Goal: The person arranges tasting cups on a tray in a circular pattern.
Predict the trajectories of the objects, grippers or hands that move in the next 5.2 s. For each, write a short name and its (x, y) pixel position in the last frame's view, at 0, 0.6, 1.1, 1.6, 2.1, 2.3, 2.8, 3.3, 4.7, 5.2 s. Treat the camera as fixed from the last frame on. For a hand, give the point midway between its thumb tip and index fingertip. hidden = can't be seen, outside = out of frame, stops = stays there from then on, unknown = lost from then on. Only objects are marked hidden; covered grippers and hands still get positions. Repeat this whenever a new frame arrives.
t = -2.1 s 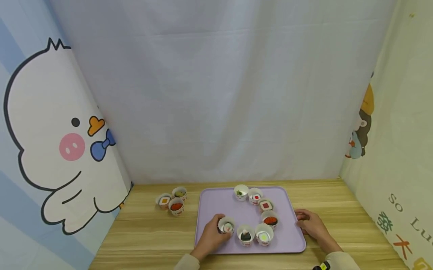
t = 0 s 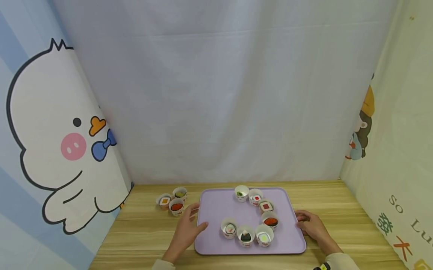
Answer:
paper cup with orange-centered sushi roll: (164, 201) (164, 201) (164, 201) (164, 201) (164, 201) (164, 201) (163, 201) (163, 201) (164, 197) (177, 198)
left hand: (202, 208) (183, 201) (166, 198) (160, 198) (161, 198) (162, 197) (164, 196) (165, 196) (167, 192) (179, 192)

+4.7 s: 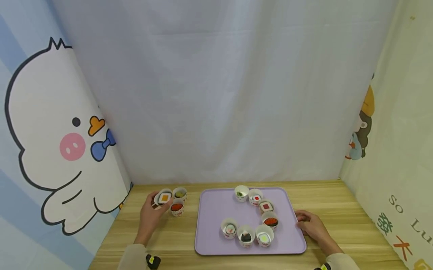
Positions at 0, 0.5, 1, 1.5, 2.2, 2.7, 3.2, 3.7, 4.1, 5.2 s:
paper cup with orange-centered sushi roll: (164, 197) (177, 198) (195, 200) (209, 209) (218, 214) (220, 216) (221, 216) (220, 214) (224, 212) (221, 218)
left hand: (166, 192) (179, 192) (197, 195) (210, 202) (218, 207) (218, 211) (219, 210) (219, 209) (223, 207) (220, 213)

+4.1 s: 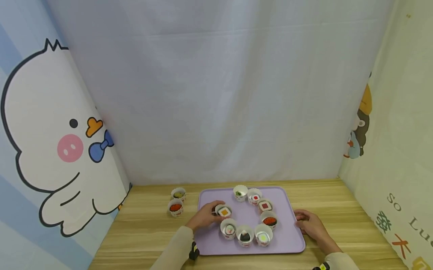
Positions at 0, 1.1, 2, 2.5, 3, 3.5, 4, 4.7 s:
left hand: (222, 207) (219, 213) (202, 202) (183, 195) (173, 194) (174, 197) (177, 199) (177, 200)

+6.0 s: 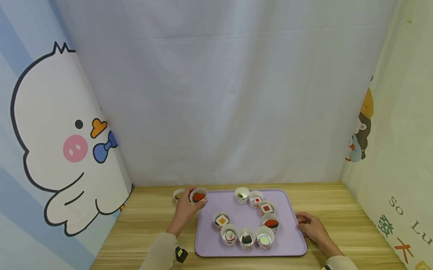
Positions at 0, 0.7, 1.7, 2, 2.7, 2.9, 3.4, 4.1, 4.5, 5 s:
paper cup with red roe sushi: (198, 197) (215, 197) (221, 203) (222, 203) stops
left hand: (200, 190) (216, 191) (221, 197) (221, 197) (222, 199) (222, 199) (219, 195) (203, 185) (190, 181) (181, 183)

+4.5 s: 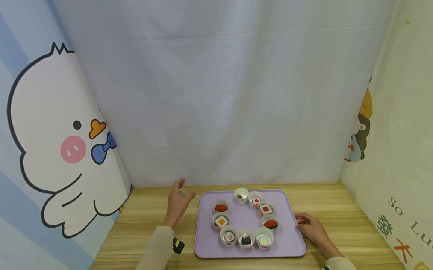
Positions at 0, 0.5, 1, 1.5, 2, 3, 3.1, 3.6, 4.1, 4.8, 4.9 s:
paper cup with yellow-green sushi: (183, 195) (183, 195) (183, 195) (179, 197) (179, 197) (193, 187) (197, 187) (213, 189) (224, 189) (227, 192) (228, 192)
left hand: (189, 182) (180, 184) (177, 189) (178, 190) (180, 192) (194, 182) (198, 182) (212, 184) (223, 185) (227, 188) (227, 188)

